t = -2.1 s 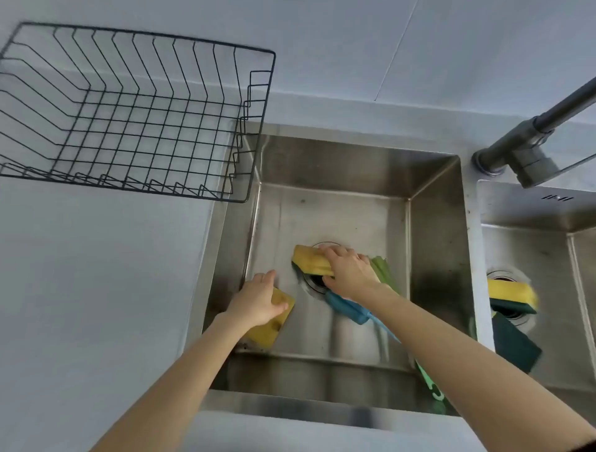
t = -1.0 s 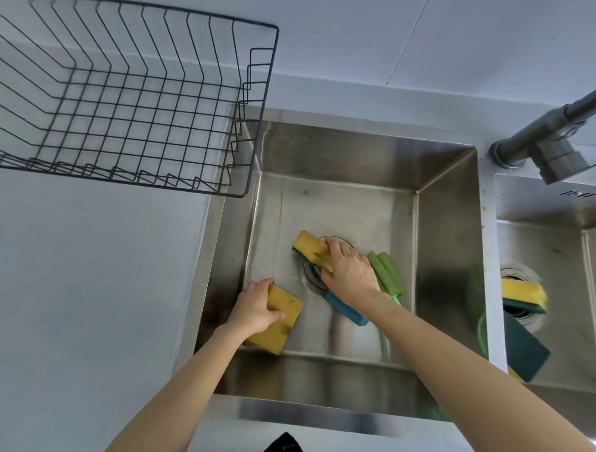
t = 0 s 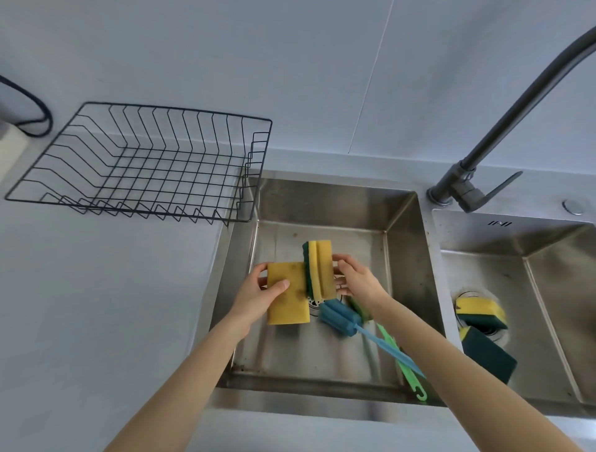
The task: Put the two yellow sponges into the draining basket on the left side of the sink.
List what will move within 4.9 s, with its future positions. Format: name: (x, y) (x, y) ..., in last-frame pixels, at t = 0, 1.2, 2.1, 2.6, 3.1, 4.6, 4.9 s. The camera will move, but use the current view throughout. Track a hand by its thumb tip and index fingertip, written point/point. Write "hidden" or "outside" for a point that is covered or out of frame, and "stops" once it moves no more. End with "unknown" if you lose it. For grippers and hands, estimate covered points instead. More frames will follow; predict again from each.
stained yellow sponge: (288, 293) (230, 245) (180, 174) (182, 175) (188, 176) (216, 170) (216, 170)
brownish yellow sponge: (319, 270) (300, 218) (228, 138) (223, 152) (225, 159) (234, 160) (233, 160)
left hand: (291, 279)/(273, 262) (203, 236)/(192, 217) (134, 140)/(126, 131) (140, 139)/(133, 132) (149, 141)/(145, 136) (207, 162)/(187, 135) (209, 168)/(188, 137)
right hand: (338, 262)/(327, 256) (306, 222)/(304, 226) (222, 131)/(241, 132) (220, 148)/(236, 142) (215, 174)/(214, 142) (226, 173)/(224, 145) (224, 171)/(224, 145)

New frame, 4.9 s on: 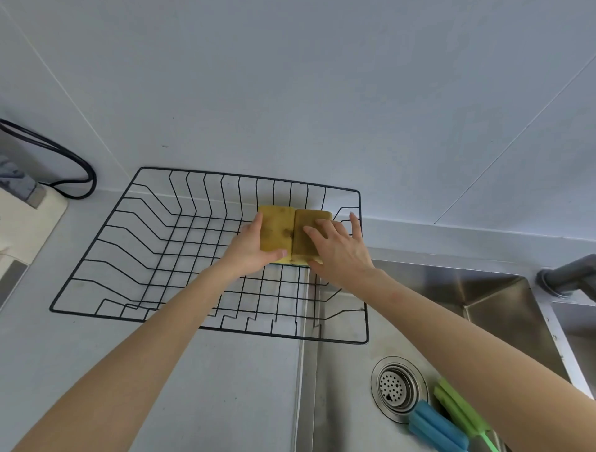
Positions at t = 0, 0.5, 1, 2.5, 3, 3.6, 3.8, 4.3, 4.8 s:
left hand: (289, 251)/(259, 208) (297, 253)/(275, 203) (388, 293)/(364, 215) outside outside outside outside outside outside
right hand: (308, 256)/(304, 221) (328, 259)/(326, 214) (429, 300)/(434, 235) outside outside outside outside outside outside

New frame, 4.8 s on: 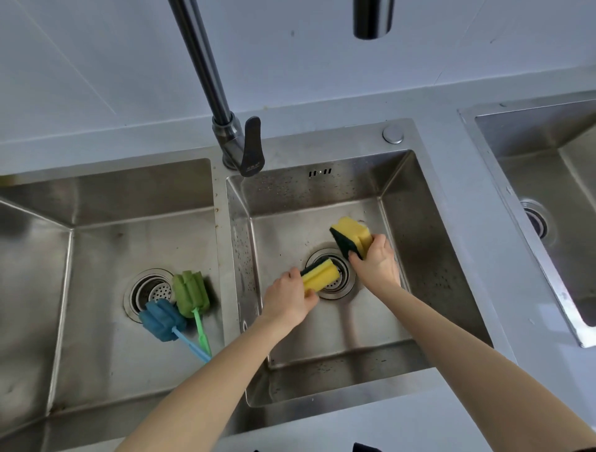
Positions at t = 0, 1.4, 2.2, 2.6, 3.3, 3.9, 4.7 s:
yellow sponge with green pad: (352, 238) (274, 270) (53, 289) outside outside outside outside
yellow sponge with green pad: (318, 277) (223, 269) outside outside outside outside outside
left hand: (313, 286)/(300, 273) (210, 269)/(210, 241) outside outside outside outside outside
right hand: (352, 251)/(369, 243) (279, 254)/(287, 256) (54, 281)/(85, 275) outside outside outside outside

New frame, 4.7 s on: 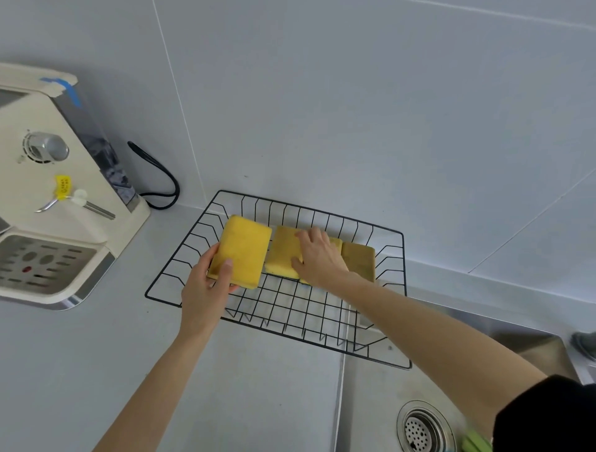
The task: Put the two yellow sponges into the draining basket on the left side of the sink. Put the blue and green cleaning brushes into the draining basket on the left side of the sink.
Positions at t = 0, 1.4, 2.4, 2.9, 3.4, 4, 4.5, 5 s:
yellow sponge with green pad: (241, 252) (255, 244) stops
left hand: (229, 258)/(218, 240) (264, 253)/(243, 231) (318, 253)/(303, 215) (448, 350)/(438, 286) outside/(533, 402) outside outside outside/(485, 449)
right hand: (290, 260)/(294, 231) (296, 276)/(293, 237) (354, 279)/(350, 231) (469, 367)/(472, 305) outside/(543, 417) outside outside outside

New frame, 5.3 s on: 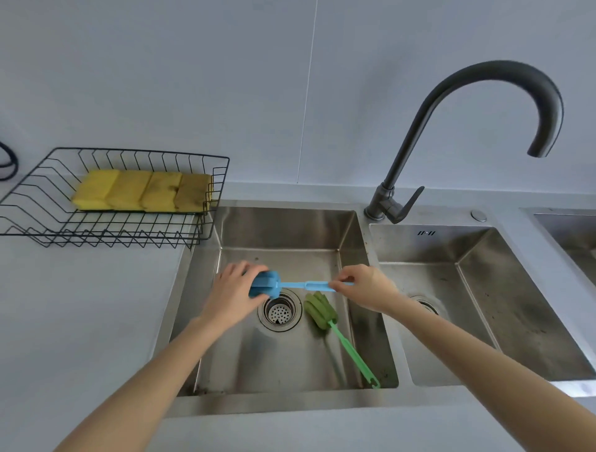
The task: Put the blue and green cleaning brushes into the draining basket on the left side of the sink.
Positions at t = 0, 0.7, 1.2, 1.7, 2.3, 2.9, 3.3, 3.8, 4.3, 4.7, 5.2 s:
blue cleaning brush: (293, 285) (240, 225) (212, 191) (213, 203) (211, 200) (204, 199) stops
green cleaning brush: (339, 336) (339, 336) (339, 336) (339, 336) (339, 336) (339, 336) (339, 336) (335, 340) (330, 340) (328, 323) (305, 274)
left hand: (267, 292)/(266, 266) (191, 236)/(186, 207) (172, 197)/(167, 178) (181, 209)/(176, 194) (183, 202)/(177, 184) (260, 222)/(260, 194) (313, 288)/(319, 260) (320, 334)/(325, 304) (311, 330)/(319, 299) (304, 314)/(310, 283) (278, 282)/(277, 247)
right hand: (327, 281)/(334, 286) (293, 207)/(286, 207) (254, 161)/(247, 161) (248, 170)/(240, 171) (255, 181)/(267, 174) (304, 224)/(312, 209) (346, 292)/(346, 285) (338, 334)/(345, 326) (340, 332)/(329, 327) (337, 311)/(318, 312) (342, 286)/(334, 288)

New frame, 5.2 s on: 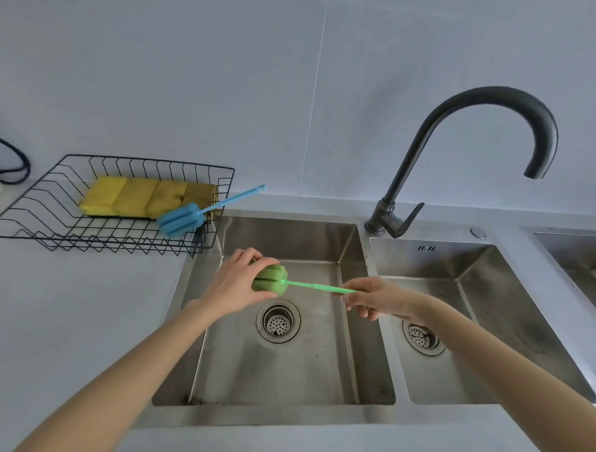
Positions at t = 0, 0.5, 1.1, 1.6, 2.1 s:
green cleaning brush: (305, 285) (250, 235) (215, 214) (218, 230) (217, 235)
left hand: (278, 292)/(279, 258) (207, 249)/(203, 215) (168, 222)/(170, 202) (176, 236)/(175, 224) (175, 234)/(179, 226)
right hand: (342, 299)/(333, 301) (286, 221)/(279, 224) (243, 187)/(238, 190) (242, 199)/(242, 202) (244, 208)/(244, 215)

